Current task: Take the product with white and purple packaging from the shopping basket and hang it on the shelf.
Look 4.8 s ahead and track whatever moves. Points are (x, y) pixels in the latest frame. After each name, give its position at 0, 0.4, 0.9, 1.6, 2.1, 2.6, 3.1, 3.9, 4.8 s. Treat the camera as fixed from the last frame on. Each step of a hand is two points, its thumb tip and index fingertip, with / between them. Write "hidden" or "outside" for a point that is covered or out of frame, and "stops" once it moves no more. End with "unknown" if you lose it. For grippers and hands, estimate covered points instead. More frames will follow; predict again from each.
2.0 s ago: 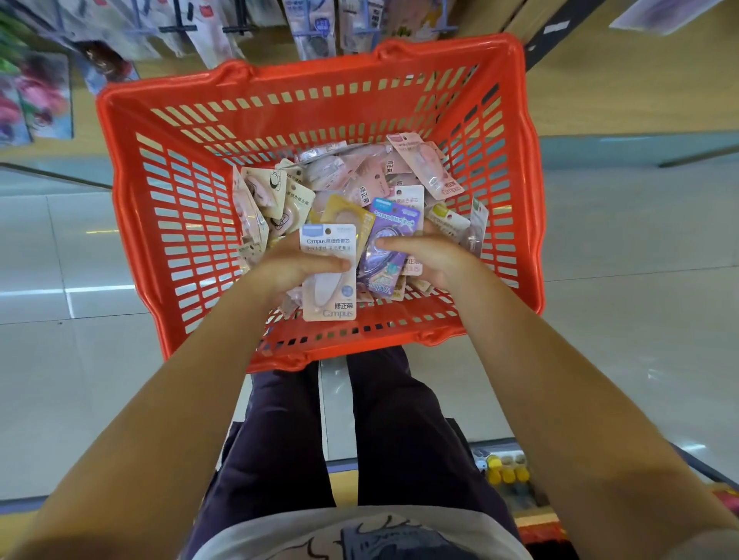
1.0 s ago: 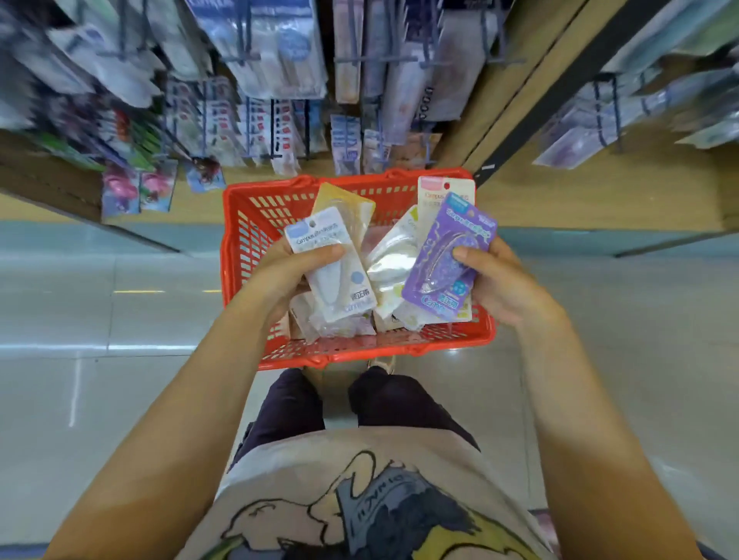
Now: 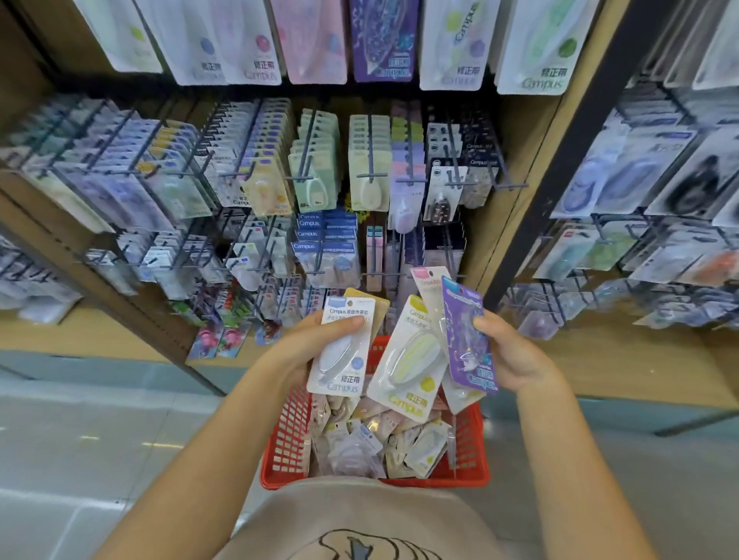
purple correction tape pack: (469, 335) (451, 327) (432, 312) (401, 312) (369, 309) (347, 304) (316, 297) (292, 224) outside
white and blue correction tape pack: (341, 345) (367, 329) (371, 308) hidden hidden hidden hidden hidden hidden
pink and yellow gradient correction tape pack: (369, 309) (403, 301) hidden hidden hidden hidden hidden hidden hidden
white and pink correction tape pack: (434, 303) (420, 295) (408, 281) (424, 277) (412, 294) (392, 296) (347, 282) (335, 218) (26, 96)
white and yellow correction tape pack: (461, 387) (447, 378) (433, 365) (420, 359) (414, 352) (416, 358) (396, 339) (408, 224) (97, 28)
white and yellow correction tape pack: (413, 358) (398, 348) (385, 336) (364, 306) (336, 303) (323, 295) (298, 278) (276, 210) outside
left hand: (367, 322)/(363, 317) (380, 326)/(386, 316) (406, 327)/(401, 313) (396, 301)/(383, 288) (384, 308)/(371, 292) (367, 290)/(360, 279) (347, 273)/(338, 259) (338, 210)/(314, 191) (11, 79)/(16, 69)
right hand: (472, 333)/(441, 320) (451, 318)/(427, 315) (431, 302)/(421, 294) (398, 304)/(407, 283) (394, 297)/(401, 284) (401, 301)/(393, 291) (372, 292)/(370, 288) (423, 202)/(428, 172) outside

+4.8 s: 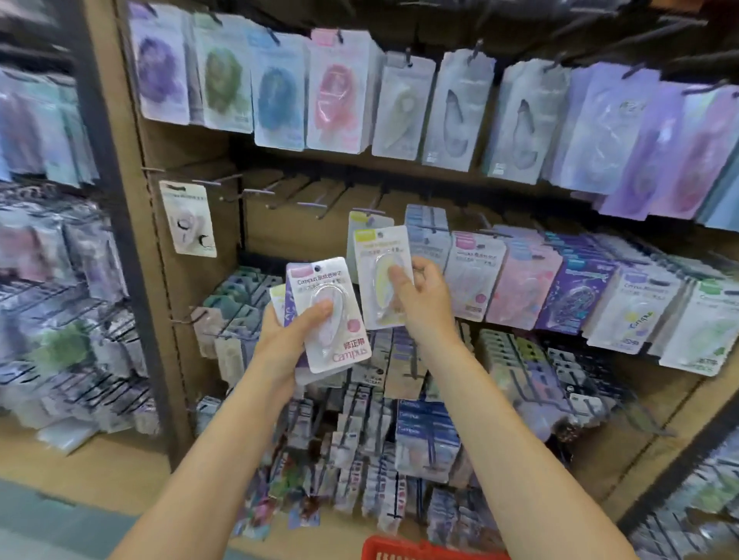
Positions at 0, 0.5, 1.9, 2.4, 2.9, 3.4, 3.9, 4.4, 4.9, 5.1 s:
purple correction tape pack: (292, 306) (275, 300) (397, 313) (403, 317) (420, 325) (471, 328) (589, 313) (587, 310) (579, 303) (579, 303)
pink and yellow gradient correction tape pack: hidden hidden hidden hidden hidden hidden (524, 327) (547, 321) (560, 332) hidden
white and pink correction tape pack: (329, 315) (305, 311) (480, 292) (473, 278) (475, 267) stops
white and yellow correction tape pack: (385, 277) (376, 265) (364, 248) stops
white and yellow correction tape pack: (279, 306) (263, 300) (365, 297) (372, 302) (390, 311) (426, 340) (484, 340) (506, 340) (520, 343) (530, 348)
left hand: (327, 304)/(313, 289) (300, 299)/(292, 284) (409, 304)/(392, 291) (417, 308)/(399, 294) (440, 320)/(423, 308) (453, 312)/(452, 306) (510, 321)/(503, 314) (540, 321)/(523, 311) (557, 323)/(539, 313) (567, 318)/(537, 315)
right hand: (394, 266)/(396, 263) (372, 254)/(387, 238) (490, 291)/(485, 289) (478, 278)/(488, 258) (449, 329)/(453, 328) (483, 331)/(489, 324) (609, 318)/(614, 307) (612, 313)/(615, 299) (572, 340)/(581, 343) (543, 353)/(553, 353)

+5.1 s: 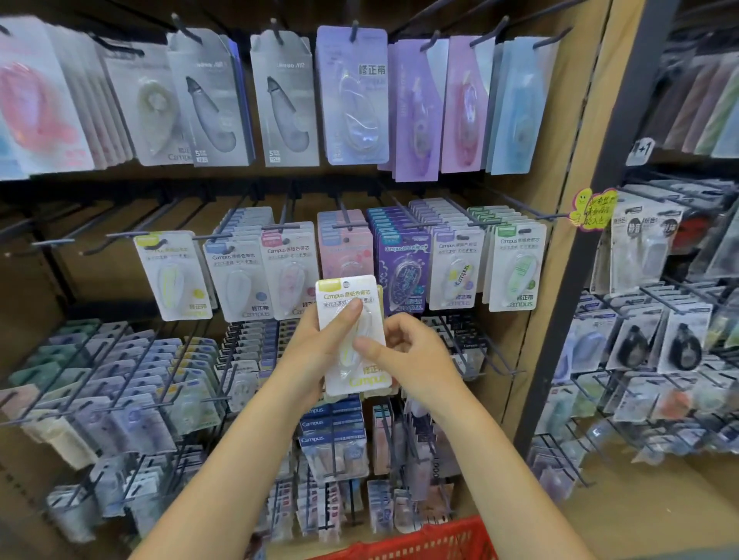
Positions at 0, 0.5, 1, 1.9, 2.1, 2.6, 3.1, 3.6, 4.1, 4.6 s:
white and blue correction tape pack: hidden (201, 351) (106, 364) (155, 352) (200, 336) (235, 295) (229, 287) (231, 273) stops
pink and yellow gradient correction tape pack: hidden hidden hidden (110, 382) (145, 366) (145, 363) (157, 370) (253, 327) (227, 315) (72, 295)
white and yellow correction tape pack: (352, 335) (262, 316) (167, 291) (165, 272) stops
left hand: (366, 298)/(359, 298) (197, 342)/(194, 323) (87, 356)/(79, 344) (144, 351)/(130, 324) (163, 342)/(150, 320) (144, 346)/(136, 332) (155, 357)/(137, 335) (246, 324)/(235, 290) (220, 331)/(216, 308) (66, 305)/(54, 287)
right hand: (353, 340)/(369, 335) (264, 318)/(266, 314) (163, 293)/(171, 287) (152, 327)/(160, 332) (202, 308)/(206, 316) (241, 274)/(246, 283) (229, 270)/(249, 267) (265, 327)/(278, 320) (213, 297)/(239, 271) (77, 291)/(83, 284)

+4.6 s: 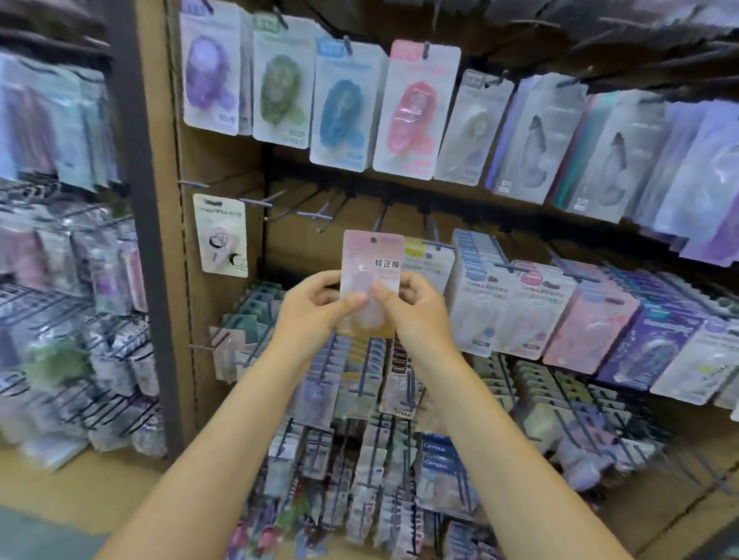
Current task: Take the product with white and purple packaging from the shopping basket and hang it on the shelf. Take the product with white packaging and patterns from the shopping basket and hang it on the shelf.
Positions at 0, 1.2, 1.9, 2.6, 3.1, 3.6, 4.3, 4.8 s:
pink and yellow gradient correction tape pack: (371, 284) (369, 270) hidden hidden hidden hidden hidden (367, 266)
cream cartoon correction tape pack: hidden hidden hidden outside outside outside outside (469, 476)
cream cartoon correction tape pack: hidden hidden hidden hidden hidden outside outside (399, 505)
cream cartoon correction tape pack: hidden hidden hidden hidden hidden outside outside (371, 527)
left hand: (366, 291)/(361, 273) (355, 280)/(346, 236) outside outside outside outside outside (367, 463)/(371, 458)
right hand: (375, 281)/(378, 276) (372, 286)/(387, 244) outside outside outside outside outside (460, 486)/(451, 473)

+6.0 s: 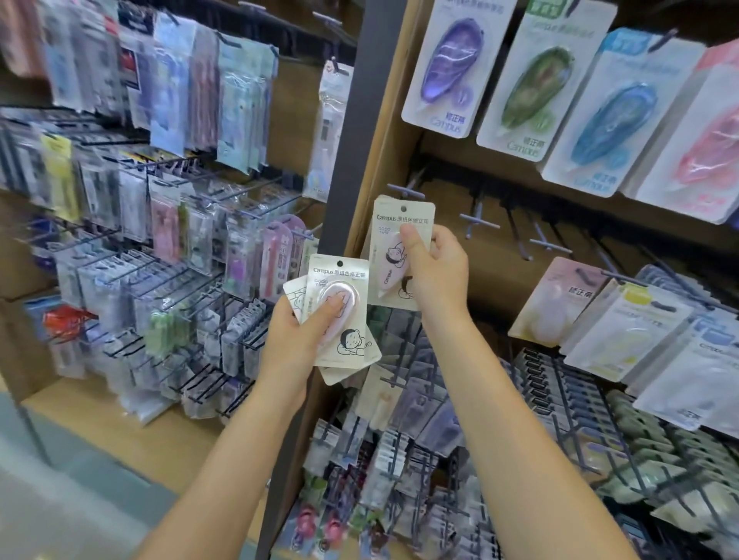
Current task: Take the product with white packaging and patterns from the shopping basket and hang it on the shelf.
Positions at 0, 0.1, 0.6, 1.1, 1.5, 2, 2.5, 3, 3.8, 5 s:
cream cartoon correction tape pack: (400, 254) (400, 258) (397, 250) (396, 231) hidden hidden hidden hidden hidden hidden
cream cartoon correction tape pack: (336, 312) (338, 310) (331, 300) (367, 302) (390, 254) (396, 239) (396, 239) (396, 239) (396, 239) hidden
cream cartoon correction tape pack: (323, 335) (324, 334) (308, 323) (330, 327) (322, 318) (327, 301) (408, 292) (407, 304) (403, 255) hidden
left hand: (343, 300)/(338, 289) (344, 299)/(337, 289) (349, 296)/(327, 278) (357, 297)/(350, 277) (338, 289)/(331, 274) (341, 274)/(342, 273) (385, 290)/(385, 284) (378, 275)/(381, 275) (387, 257)/(394, 256) outside
right hand: (407, 226)/(409, 227) (406, 228)/(409, 231) (403, 236)/(422, 241) (387, 281)/(384, 282) (407, 232)/(408, 231) (416, 248)/(432, 242) (415, 279)/(411, 283) (419, 299)/(437, 276) (406, 241)/(411, 241) outside

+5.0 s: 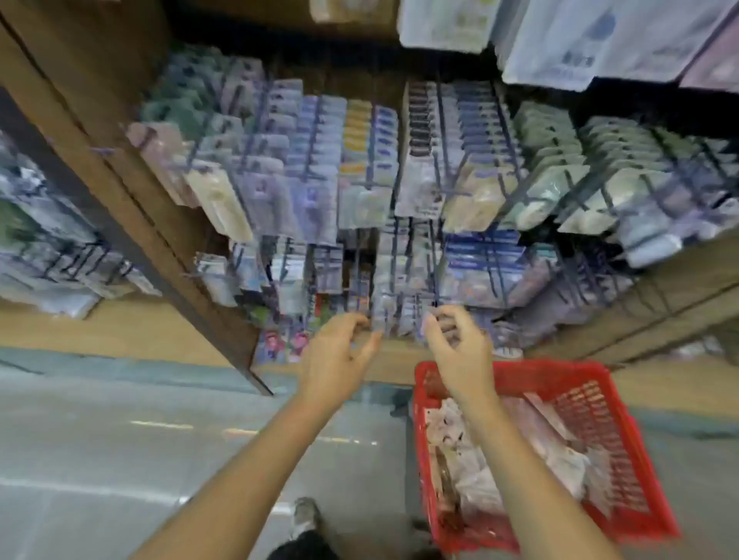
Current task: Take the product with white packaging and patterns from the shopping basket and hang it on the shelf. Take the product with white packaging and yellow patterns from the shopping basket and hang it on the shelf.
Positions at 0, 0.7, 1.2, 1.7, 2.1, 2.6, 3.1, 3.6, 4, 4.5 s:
white and yellow correction tape pack: hidden hidden hidden (438, 437) (428, 436) (453, 423) (557, 367) (617, 321) (584, 168) (352, 69)
white and yellow correction tape pack: hidden hidden (450, 470) (446, 468) (439, 465) (476, 456) (574, 427) (698, 376) outside outside
left hand: (374, 336)/(365, 330) (453, 479)/(411, 437) (455, 496)/(415, 452) (456, 490)/(409, 449) (455, 489)/(409, 448) (460, 480)/(413, 444) (556, 416)/(526, 407) (654, 323)/(596, 305) (592, 126)/(615, 104) (380, 41)/(367, 16)
right hand: (424, 317)/(428, 316) (445, 463)/(465, 436) (452, 462)/(452, 444) (438, 441)/(443, 435) (429, 456)/(438, 444) (470, 461)/(464, 440) (573, 429)/(549, 392) (702, 388)/(651, 336) outside outside

